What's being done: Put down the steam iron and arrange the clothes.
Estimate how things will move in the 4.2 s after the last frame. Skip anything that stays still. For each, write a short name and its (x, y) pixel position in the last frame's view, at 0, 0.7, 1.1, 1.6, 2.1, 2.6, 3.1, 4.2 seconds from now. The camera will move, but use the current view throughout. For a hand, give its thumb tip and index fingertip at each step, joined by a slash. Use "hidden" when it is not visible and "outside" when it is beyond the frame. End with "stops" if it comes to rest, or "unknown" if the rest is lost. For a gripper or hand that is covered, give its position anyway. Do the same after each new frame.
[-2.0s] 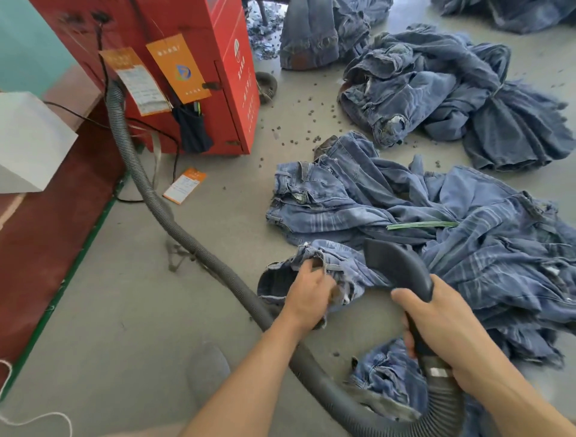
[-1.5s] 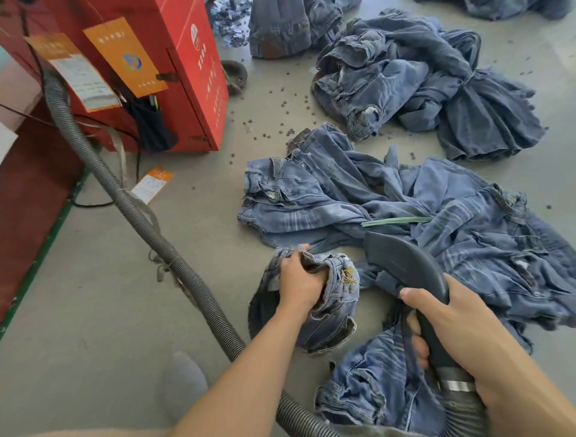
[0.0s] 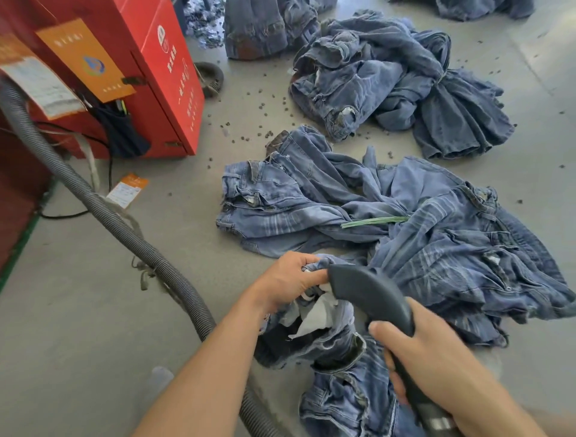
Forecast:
black handheld nozzle with gray hose: (383, 300) (389, 293) (408, 280) (384, 268) (396, 271) (384, 284) (369, 284) (387, 296)
blue jeans with white pocket lining: (311, 324) (310, 310) (312, 300) (318, 309) (320, 311) (312, 317) (310, 317) (284, 302)
left hand: (340, 272)/(338, 274) (330, 288)/(329, 277) (323, 272)/(327, 244) (333, 282)/(332, 266) (329, 281)/(332, 269) (319, 280)/(323, 272) (315, 278)/(323, 270) (249, 280)/(243, 291)
right hand: (372, 328)/(382, 327) (372, 321)/(384, 322) (391, 308)/(403, 313) (370, 285)/(386, 290) (377, 293)/(389, 300) (369, 312)/(377, 312) (359, 310)/(370, 312) (371, 313)/(379, 319)

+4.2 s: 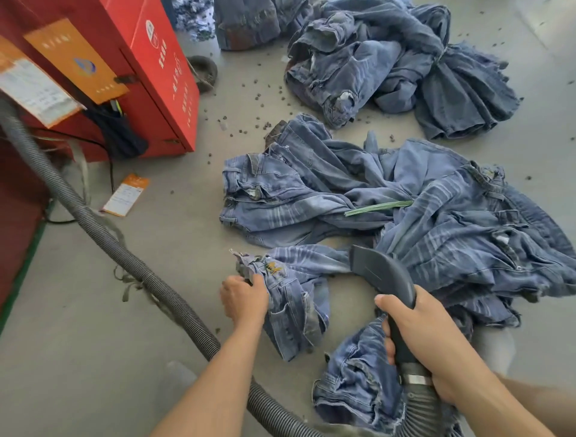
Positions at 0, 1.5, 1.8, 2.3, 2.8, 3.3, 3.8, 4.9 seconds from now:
black handheld nozzle with gray hose: (392, 281) (354, 284) (338, 317) (315, 274) (360, 251) (404, 270) (371, 270) (329, 304)
blue jeans with white pocket lining: (290, 293) (275, 284) (275, 289) (279, 289) (285, 272) (304, 246) (299, 245) (326, 264)
left hand: (254, 273)/(249, 284) (269, 287)/(263, 291) (244, 265)/(281, 277) (240, 249)/(287, 259) (271, 275)/(291, 243) (286, 223)/(288, 213) (274, 265)/(279, 253) (290, 324)/(301, 271)
right hand: (377, 299)/(385, 304) (341, 307)/(351, 312) (329, 341)/(337, 343) (304, 296)/(314, 295) (344, 274)/(355, 280) (380, 293)/(395, 301) (352, 299)/(367, 301) (313, 334)/(330, 334)

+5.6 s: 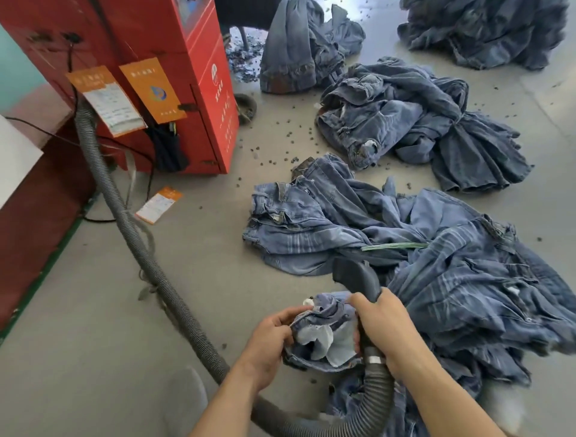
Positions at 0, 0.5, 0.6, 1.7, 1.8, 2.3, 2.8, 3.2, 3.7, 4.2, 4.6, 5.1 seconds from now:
black handheld nozzle with gray hose: (364, 283) (359, 298) (389, 286) (388, 329) (389, 329) (319, 347) (333, 330) (336, 316) (341, 315) (317, 330) (350, 321) (334, 346)
blue jeans with white pocket lining: (326, 332) (326, 341) (333, 342) (298, 340) (296, 342) (283, 321) (289, 341) (291, 340) (296, 332) (287, 322) (296, 340) (293, 342)
left hand: (288, 346)/(313, 312) (294, 327)/(304, 309) (296, 320)/(292, 311) (251, 308)/(230, 333) (258, 312)/(247, 343) (264, 322)/(286, 322) (271, 335)/(287, 325) (276, 328)/(282, 321) (288, 347)/(289, 311) (280, 329)/(291, 311) (255, 310)/(280, 315) (274, 315)/(294, 329)
right hand: (354, 304)/(361, 312) (348, 316)/(357, 321) (373, 305)/(382, 309) (370, 348)/(380, 355) (371, 349)/(381, 355) (310, 369)/(320, 366) (322, 351)/(333, 354) (325, 331)/(334, 336) (327, 334)/(337, 338) (309, 347)/(323, 344) (338, 335)/(349, 342) (322, 358)/(334, 364)

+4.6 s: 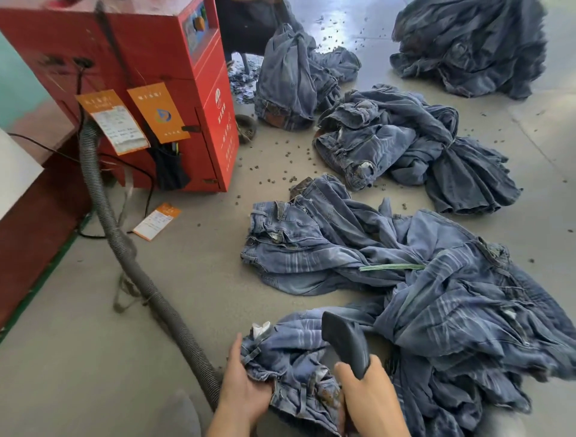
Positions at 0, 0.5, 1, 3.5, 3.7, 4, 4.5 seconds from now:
black handheld nozzle with gray hose: (351, 345) (335, 371) (328, 358) hidden (370, 348) (358, 340) (337, 312)
blue jeans with white pocket lining: (297, 365) (294, 368) (296, 359) hidden (342, 381) (327, 386) hidden
left hand: (255, 332)/(279, 338) (274, 338)/(294, 352) (269, 329)/(302, 341) unknown
right hand: (339, 360)/(350, 368) (323, 384)/(336, 391) (320, 374)/(330, 378) unknown

